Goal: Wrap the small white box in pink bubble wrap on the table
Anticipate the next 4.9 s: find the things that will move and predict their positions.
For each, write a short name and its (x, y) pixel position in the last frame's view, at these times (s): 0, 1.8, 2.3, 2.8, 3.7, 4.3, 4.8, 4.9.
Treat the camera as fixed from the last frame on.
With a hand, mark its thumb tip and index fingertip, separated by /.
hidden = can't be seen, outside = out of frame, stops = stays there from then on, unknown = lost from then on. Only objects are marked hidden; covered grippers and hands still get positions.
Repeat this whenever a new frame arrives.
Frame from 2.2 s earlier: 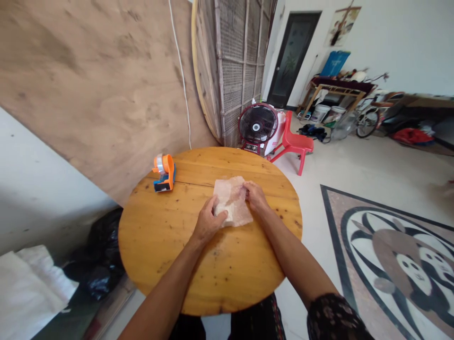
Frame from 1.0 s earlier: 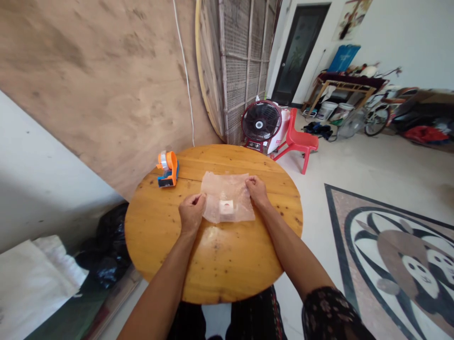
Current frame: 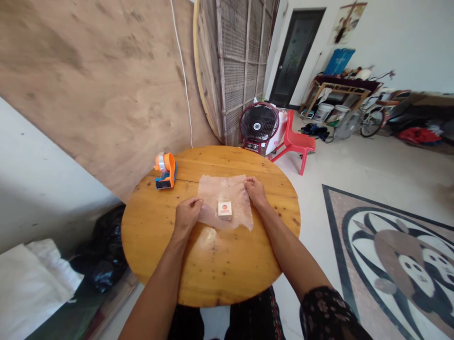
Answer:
small white box: (225, 211) (225, 211) (224, 210) (223, 209) (264, 196) stops
pink bubble wrap sheet: (225, 201) (226, 215) (212, 214) (217, 214) (223, 214) stops
left hand: (201, 201)/(204, 203) (224, 217)/(228, 193) (226, 217)/(230, 204) unknown
right hand: (245, 183)/(244, 182) (249, 183)/(250, 180) (220, 214)/(212, 215) (225, 206)/(222, 198) (263, 202)/(267, 190) (237, 187)/(235, 190) (245, 188)/(243, 190) (245, 187)/(244, 187)

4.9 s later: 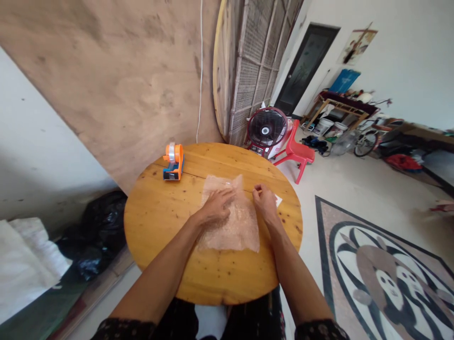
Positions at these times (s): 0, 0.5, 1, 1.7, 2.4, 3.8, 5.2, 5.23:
small white box: (278, 200) (278, 200) (278, 200) (278, 200) (278, 200) hidden (237, 204) (237, 205)
left hand: (226, 211)/(237, 196) (232, 211)/(237, 200) (222, 210)/(229, 198) (226, 218)/(226, 195) (229, 225)/(228, 197) (233, 230)/(234, 203) stops
right hand: (255, 190)/(253, 190) (221, 202)/(217, 199) (241, 197)/(242, 194) (241, 199)/(244, 192) (240, 203)/(244, 192) (253, 197)/(253, 193) (234, 215)/(238, 196) (235, 216)/(237, 197)

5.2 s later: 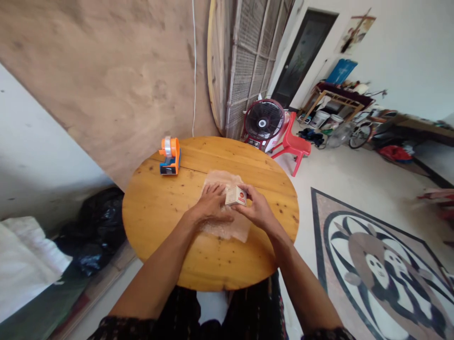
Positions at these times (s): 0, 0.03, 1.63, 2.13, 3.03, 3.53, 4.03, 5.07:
small white box: (236, 196) (236, 197) (241, 201) (236, 207) (232, 205) (207, 230) (220, 202) (228, 197)
right hand: (234, 207)/(236, 188) (234, 207)/(236, 189) (243, 211)/(244, 209) (236, 215)/(243, 201) (229, 215)/(238, 193) (209, 248)/(204, 220) (217, 206)/(221, 197) (226, 204)/(227, 193)

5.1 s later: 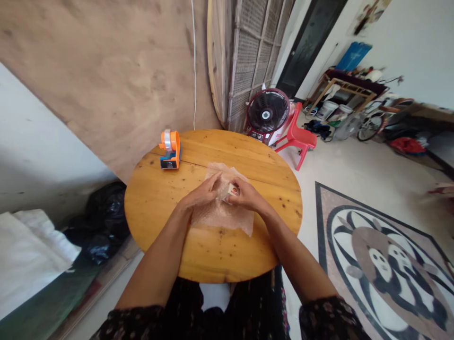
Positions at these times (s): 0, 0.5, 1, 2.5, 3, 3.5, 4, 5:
pink bubble wrap sheet: (224, 202) (224, 202) (224, 202) (221, 206) (222, 195) (224, 191) (228, 187) (228, 189)
right hand: (227, 198)/(228, 187) (228, 203)/(226, 186) (227, 201)/(225, 184) (229, 223)/(227, 189) (237, 214)/(230, 211) (235, 192)/(234, 196) (235, 189)/(235, 190) (240, 189)/(234, 187)

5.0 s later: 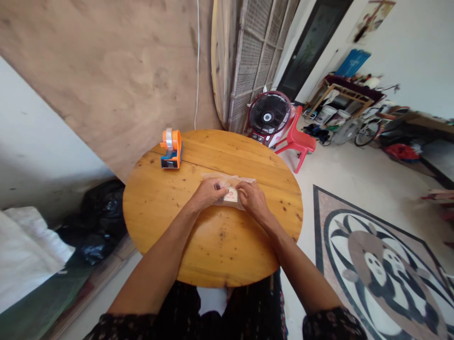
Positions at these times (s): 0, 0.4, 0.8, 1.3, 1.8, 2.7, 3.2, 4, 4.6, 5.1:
pink bubble wrap sheet: (230, 191) (228, 189) (228, 188) (225, 191) (225, 191) (228, 186) (233, 186) (237, 185) (244, 188) (242, 187)
left hand: (227, 191)/(223, 193) (227, 190)/(222, 193) (226, 189)/(219, 193) (215, 193)/(209, 197) (220, 192)/(212, 196) (219, 189)/(218, 191) (227, 188)/(225, 191) (235, 194)/(234, 195) (232, 198)/(233, 205) (233, 197)/(232, 200)
right hand: (241, 192)/(236, 189) (234, 193)/(230, 193) (231, 194)/(230, 194) (232, 194)/(231, 196) (233, 195)/(232, 197) (234, 195)/(232, 195) (233, 195)/(231, 196) (236, 197)/(231, 194) (250, 192)/(249, 188) (249, 197)/(251, 191)

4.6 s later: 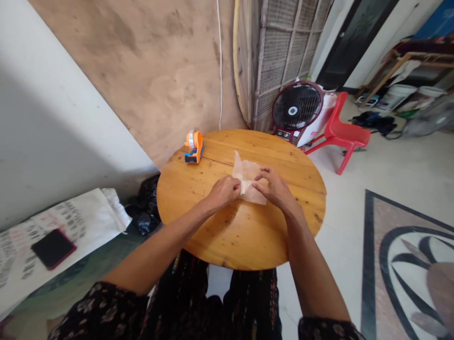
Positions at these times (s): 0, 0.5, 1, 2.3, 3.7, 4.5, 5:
small white box: (245, 188) (245, 188) (245, 188) (246, 189) hidden hidden (236, 177)
pink bubble wrap sheet: (249, 180) (248, 180) (247, 178) (247, 177) (241, 171) (240, 173) (245, 176)
left hand: (237, 189)/(237, 196) (238, 188)/(239, 192) (239, 188)/(241, 192) (240, 189)/(247, 186) (239, 183)/(238, 179) (236, 184)/(241, 180) (237, 183)/(238, 176)
right hand: (255, 184)/(255, 181) (254, 189)/(258, 184) (252, 188)/(251, 181) (250, 181)/(257, 178) (245, 185)/(241, 164) (249, 168)/(248, 157) (260, 163)/(258, 162)

